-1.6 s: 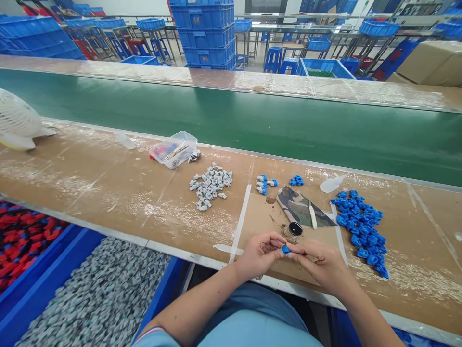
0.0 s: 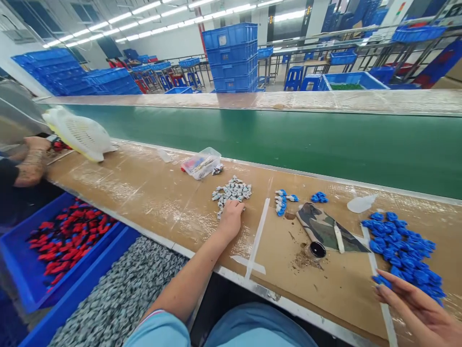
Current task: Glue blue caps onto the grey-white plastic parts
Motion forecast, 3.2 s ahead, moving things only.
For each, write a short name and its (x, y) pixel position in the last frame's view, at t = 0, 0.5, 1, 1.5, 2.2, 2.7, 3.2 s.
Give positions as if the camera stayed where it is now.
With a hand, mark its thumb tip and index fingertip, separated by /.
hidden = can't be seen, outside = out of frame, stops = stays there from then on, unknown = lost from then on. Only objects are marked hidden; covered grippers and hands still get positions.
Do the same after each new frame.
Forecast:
blue plastic cap: (381, 281) (336, 267) (320, 249) (325, 254) (308, 266) (307, 271) (310, 271)
grey-white plastic part: hidden (267, 234) (297, 257) (304, 261) (303, 268) (302, 274) (304, 272)
left hand: (238, 209)/(245, 210) (269, 237)/(272, 234) (303, 262)/(298, 257) (308, 268)/(306, 257) (307, 270)/(306, 258) (307, 278)/(307, 260) (313, 276)/(304, 254)
right hand: (371, 282)/(370, 272) (340, 273)/(330, 258) (328, 254)/(318, 247) (328, 259)/(322, 250) (315, 269)/(305, 263) (317, 277)/(303, 269) (318, 279)/(308, 265)

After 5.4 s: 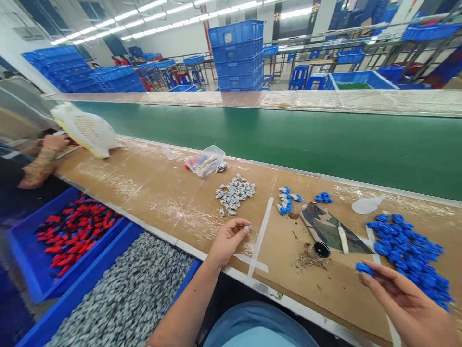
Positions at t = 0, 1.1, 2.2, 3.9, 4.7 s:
blue plastic cap: (364, 269) (332, 254) (313, 270) hidden hidden
grey-white plastic part: (247, 227) (309, 263) (308, 271) hidden hidden
grey-white plastic part: hidden hidden hidden (244, 219) (299, 256)
left hand: (249, 229)/(249, 225) (315, 271)/(310, 258) (319, 277)/(311, 261) (244, 223)/(248, 217) (303, 256)/(302, 254)
right hand: (365, 278)/(364, 265) (335, 259)/(328, 250) (319, 280)/(313, 271) unknown

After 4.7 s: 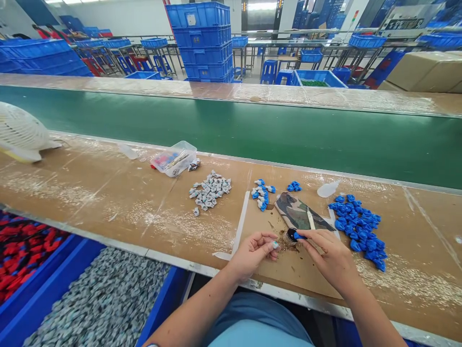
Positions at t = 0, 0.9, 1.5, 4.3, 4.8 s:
blue plastic cap: (297, 235) (285, 256) (286, 253) hidden hidden
grey-white plastic part: (274, 245) (280, 257) (281, 255) hidden hidden
pile of grey-white plastic parts: (210, 191) (210, 191) (210, 191) (208, 194) (213, 216)
left hand: (278, 245)/(277, 242) (289, 264)/(284, 247) (291, 258)/(284, 248) (213, 173)/(216, 170) (229, 212)/(233, 202)
right hand: (303, 239)/(297, 234) (290, 258)/(284, 257) (290, 260)/(284, 253) unknown

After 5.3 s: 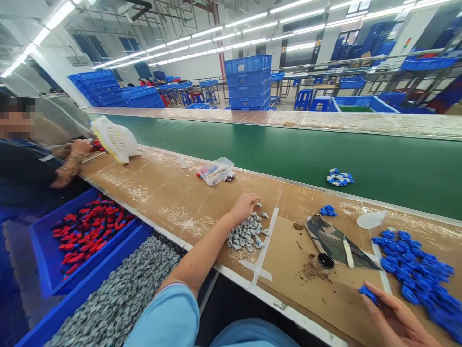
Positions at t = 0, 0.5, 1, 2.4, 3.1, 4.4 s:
blue plastic cap: (368, 293) (351, 282) (344, 270) (328, 269) (317, 278) (282, 199)
grey-white plastic part: (258, 204) (288, 231) (309, 263) (313, 267) (311, 271) (278, 198)
left hand: (255, 204)/(262, 204) (288, 236)/(288, 231) (313, 269)/(313, 266) (319, 278)/(318, 269) (320, 282)/(317, 272) (265, 215)/(272, 217)
right hand: (359, 296)/(361, 283) (354, 288)/(348, 275) (346, 277)/(340, 265) (332, 273)/(327, 266) (324, 286)/(314, 279) unknown

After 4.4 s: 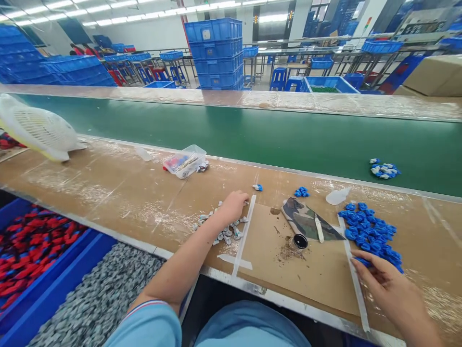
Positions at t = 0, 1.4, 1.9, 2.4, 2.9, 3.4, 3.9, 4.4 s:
blue plastic cap: hidden (306, 247) (294, 256) (294, 259) (295, 261) (298, 261) (298, 265) (303, 264)
grey-white plastic part: hidden (291, 253) (290, 259) (290, 263) (289, 263) (291, 262) (292, 267) (295, 266)
left hand: (243, 205)/(250, 206) (297, 260)/(290, 248) (296, 264)/(293, 250) (295, 266)/(292, 250) (297, 266)/(292, 251) (298, 267)/(294, 247) (297, 270)/(299, 249) (301, 268)/(297, 248)

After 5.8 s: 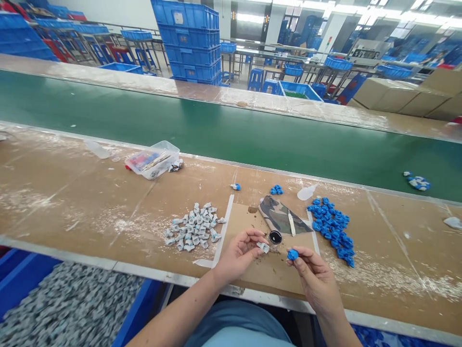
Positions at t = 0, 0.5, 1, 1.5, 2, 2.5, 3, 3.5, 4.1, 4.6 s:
blue plastic cap: (292, 254) (286, 257) (275, 261) (277, 267) (275, 270) (276, 267) (293, 253) (294, 240) (280, 219) (287, 209)
grey-white plastic part: (263, 247) (267, 255) (267, 261) (271, 269) (268, 271) (269, 268) (263, 250) (264, 213) stops
left hand: (266, 251)/(263, 237) (269, 258)/(263, 243) (271, 266)/(266, 246) (276, 273)/(274, 252) (273, 274)/(276, 254) (277, 272)/(273, 256) (267, 254)/(261, 243) (267, 215)/(263, 208) (270, 215)/(267, 207) (268, 215)/(267, 207)
right hand: (296, 259)/(291, 250) (290, 262)/(284, 252) (281, 267)/(276, 260) (284, 272)/(275, 264) (283, 276)/(275, 267) (279, 276)/(276, 266) (295, 258)/(292, 250) (297, 243)/(293, 236) (285, 219)/(279, 219) (288, 209)/(285, 209)

